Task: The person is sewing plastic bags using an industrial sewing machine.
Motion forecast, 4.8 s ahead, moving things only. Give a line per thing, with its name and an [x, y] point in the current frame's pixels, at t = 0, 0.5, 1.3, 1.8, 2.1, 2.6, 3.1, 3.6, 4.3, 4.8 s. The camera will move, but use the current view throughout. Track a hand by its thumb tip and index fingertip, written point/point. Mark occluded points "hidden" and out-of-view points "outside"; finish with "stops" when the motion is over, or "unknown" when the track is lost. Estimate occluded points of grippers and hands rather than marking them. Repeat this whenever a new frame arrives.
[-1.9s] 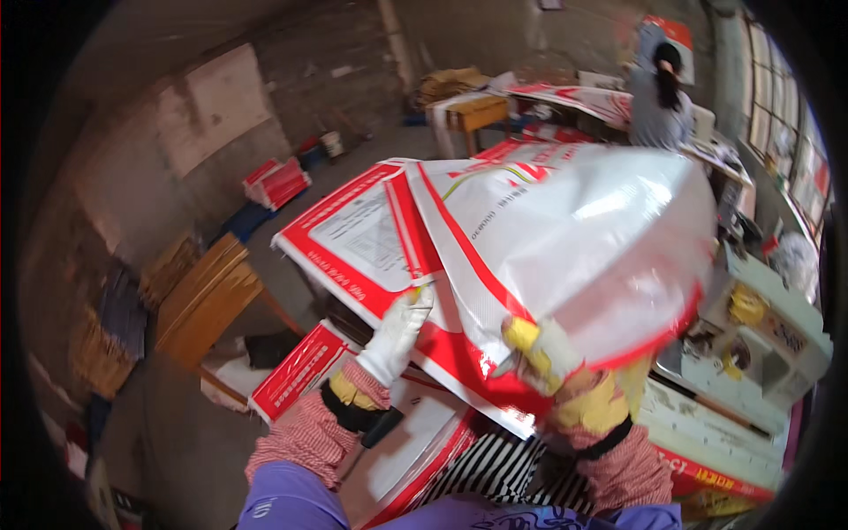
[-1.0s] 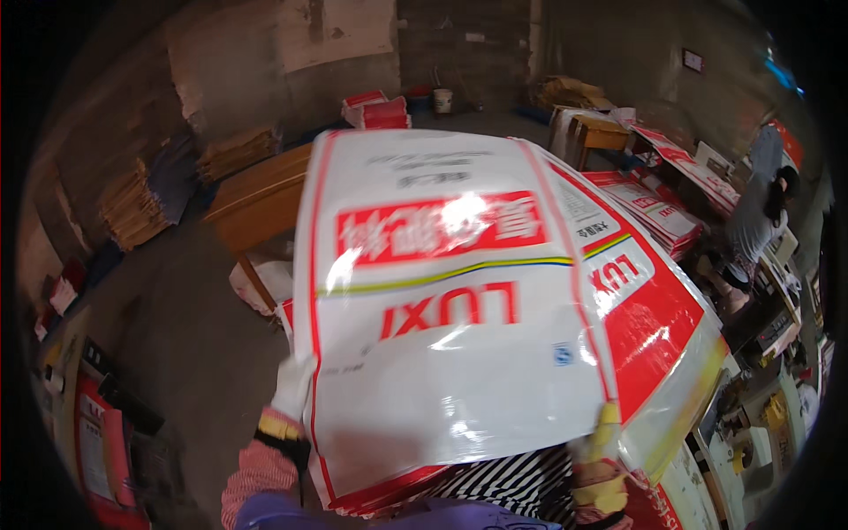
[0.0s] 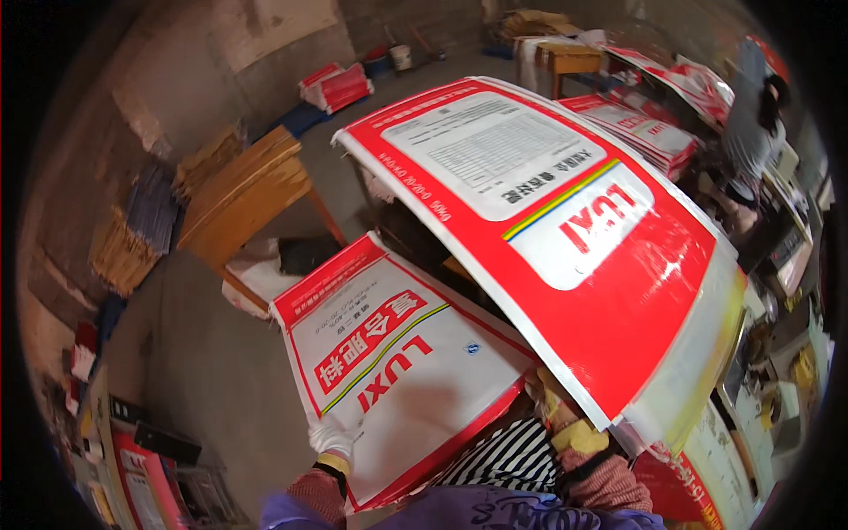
red and white LUXI plastic bag: [384, 360] [453, 424] stops
red and white LUXI plastic bag: [563, 205] [563, 205] [575, 208] [560, 222] [536, 227] [489, 277] [469, 267] [551, 272] [531, 284] [541, 344]
left hand: [344, 422]/[334, 416] [652, 400]/[656, 375] [677, 317]/[668, 326] [645, 346]/[648, 336] [519, 461]/[522, 456] [727, 303]/[735, 304] [732, 241]/[727, 238] [809, 210]/[801, 190] [805, 207]/[798, 195] [733, 311]/[732, 307]
right hand: [542, 368]/[545, 358] [555, 454]/[552, 449] [664, 384]/[662, 385] [540, 449]/[526, 431] [710, 274]/[697, 274] [639, 302]/[638, 293] [618, 316]/[614, 286] [639, 433]/[646, 413] [681, 424]/[677, 419] [642, 499]/[636, 493]

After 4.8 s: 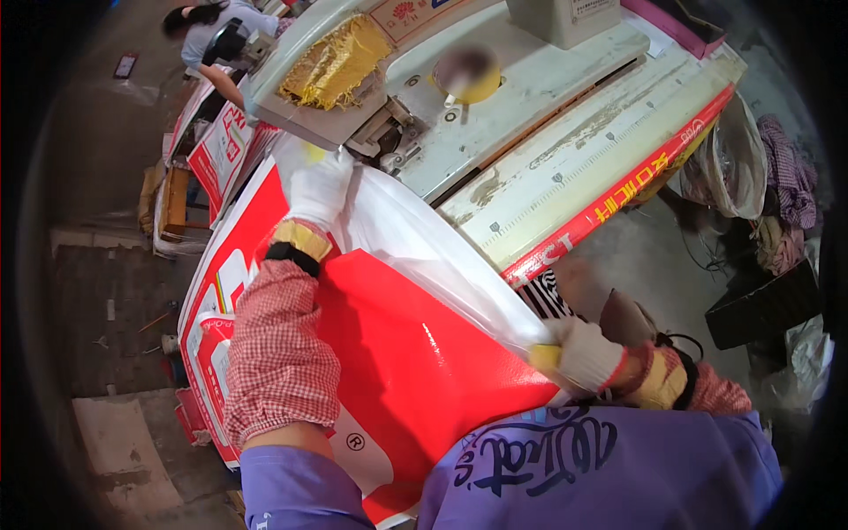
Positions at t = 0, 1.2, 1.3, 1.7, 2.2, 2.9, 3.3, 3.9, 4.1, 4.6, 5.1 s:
red and white LUXI plastic bag: [371, 371] [326, 307] [329, 308] [301, 243] [292, 357] [273, 283] [270, 283] [252, 271] [277, 334] [229, 242] [179, 292]
left hand: [332, 159]/[330, 157] [298, 176]/[301, 155] [322, 202]/[327, 179] [445, 375]/[447, 336] [405, 495]/[395, 494] [443, 421]/[417, 405] [441, 428]/[430, 425] [423, 407]/[418, 391] [369, 308]/[348, 282] [376, 244]/[375, 241] [225, 391]/[227, 384]
right hand: [521, 356]/[519, 349] [400, 254]/[400, 251] [391, 240]/[394, 236] [394, 212]/[393, 204] [413, 265]/[406, 257] [358, 254]/[347, 236] [380, 218]/[392, 215] [391, 235]/[392, 226] [388, 236]/[388, 224] [379, 201]/[366, 190] [318, 247]/[309, 227]

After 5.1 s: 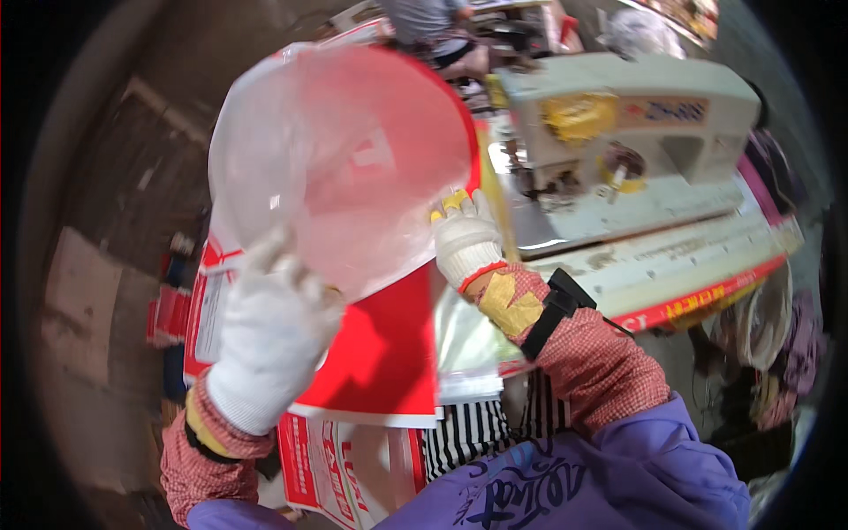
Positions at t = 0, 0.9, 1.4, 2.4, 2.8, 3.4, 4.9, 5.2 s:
red and white LUXI plastic bag: [318, 185] [229, 461] [327, 492] [381, 488] stops
red and white LUXI plastic bag: [371, 351] [371, 351] [371, 351] [371, 351] [311, 298] [299, 292] [322, 361] [322, 357]
left hand: [311, 303]/[321, 297] [299, 513]/[300, 506] outside [456, 356]/[434, 343] [431, 312]/[428, 316] [359, 309]/[359, 315] [407, 205]/[414, 188] [385, 183]/[387, 177]
right hand: [444, 233]/[440, 212] [477, 294]/[453, 304] [405, 391]/[418, 394] [442, 456]/[451, 453] [460, 303]/[469, 289] [439, 324]/[452, 308] [338, 298]/[345, 286] [336, 303]/[342, 272]

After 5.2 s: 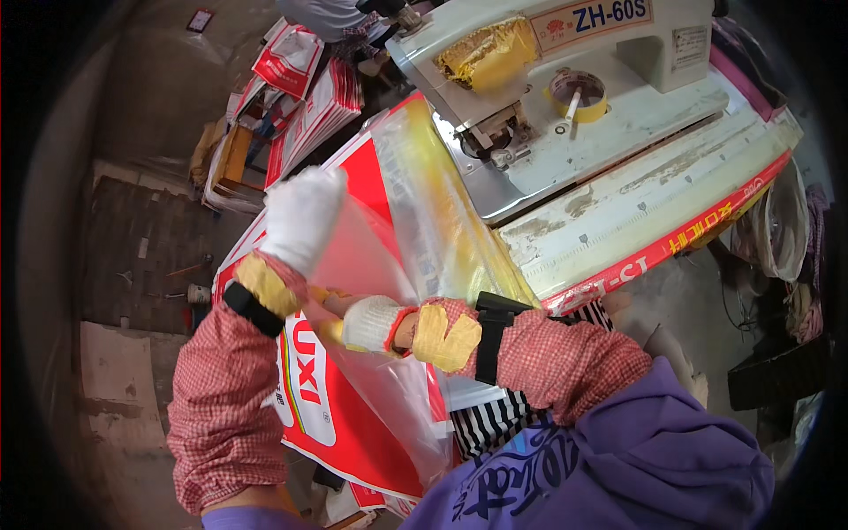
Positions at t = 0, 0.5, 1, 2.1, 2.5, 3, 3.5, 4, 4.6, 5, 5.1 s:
red and white LUXI plastic bag: [325, 378] [306, 329] [349, 343] [419, 342] [443, 345] [428, 341] [388, 274] [360, 218] [332, 253] [318, 267] [328, 261]
left hand: [328, 196]/[328, 190] [261, 104]/[265, 101] [243, 66]/[228, 80] [412, 129]/[405, 126] [434, 140]/[445, 128] [451, 172]/[449, 172] [358, 65]/[363, 60] [555, 371]/[529, 328] [512, 454]/[506, 449] [458, 494]/[449, 480] [504, 461]/[500, 441]
right hand: [319, 326]/[320, 292] [382, 407]/[378, 395] [533, 290]/[546, 250] [532, 371]/[534, 363] [606, 372]/[603, 355] [600, 384]/[602, 360] [495, 216]/[500, 190] [486, 184]/[487, 177] [524, 242]/[522, 231] [498, 246]/[496, 239] [481, 230]/[482, 225]

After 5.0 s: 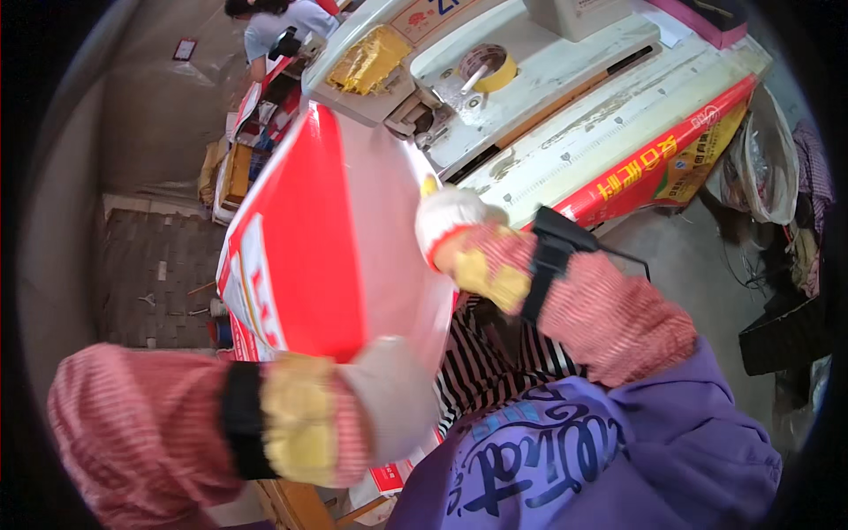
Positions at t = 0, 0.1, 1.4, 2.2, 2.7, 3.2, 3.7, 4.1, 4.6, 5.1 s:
red and white LUXI plastic bag: [305, 258] [313, 253] [330, 231] [302, 194] [256, 183] [271, 285] [272, 360] [364, 458] [406, 450] [391, 450]
left hand: [383, 432]/[374, 418] [426, 405]/[420, 385] [462, 370]/[451, 360] [429, 274]/[429, 269] [350, 207]/[353, 207] [249, 374]/[258, 360] [293, 442]/[306, 429] [475, 500]/[483, 497] [507, 496]/[510, 497] [422, 473]/[407, 475]
right hand: [439, 217]/[439, 212] [425, 206]/[427, 202] [404, 192]/[412, 192] [409, 199]/[423, 184] [385, 209]/[374, 170] [293, 385]/[320, 391] [416, 201]/[407, 210] [393, 353]/[411, 352] [414, 346]/[423, 349] [430, 399]/[433, 398]

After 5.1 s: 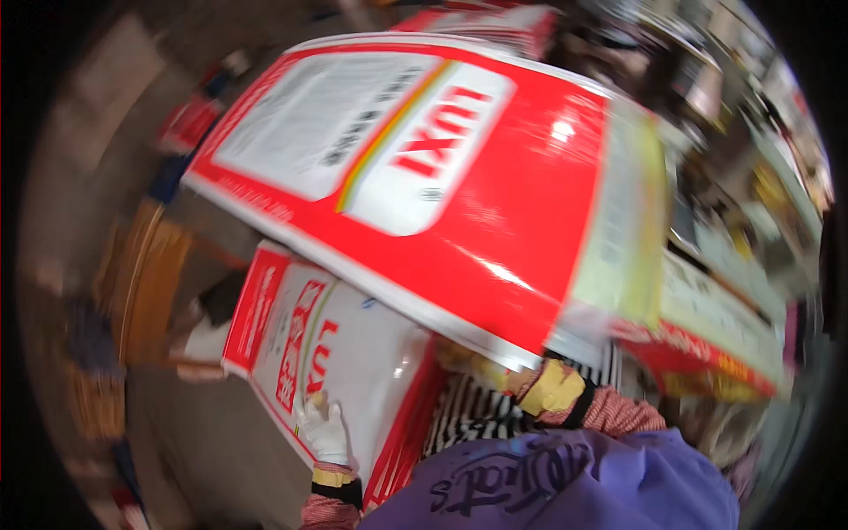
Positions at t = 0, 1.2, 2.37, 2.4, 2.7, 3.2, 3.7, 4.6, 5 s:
red and white LUXI plastic bag: [325, 358] [362, 380] [362, 380] [362, 380] [362, 380] [362, 380] [362, 380] [362, 380] hidden
red and white LUXI plastic bag: [404, 146] [424, 121] [399, 210] [401, 209] [388, 202] [407, 133] [422, 195] [411, 209] [498, 264]
left hand: [334, 405]/[314, 395] [552, 172]/[554, 183] [640, 127]/[653, 119] [639, 125]/[650, 118] [613, 102]/[612, 96] outside outside [657, 41]/[653, 33] [642, 151]/[647, 153]
right hand: [450, 355]/[440, 351] [592, 256]/[596, 260] [536, 167]/[535, 154] [537, 167]/[537, 153] [524, 189]/[513, 199] [464, 395]/[454, 386] [681, 292]/[710, 272] [653, 243]/[646, 224] [645, 370]/[638, 363]

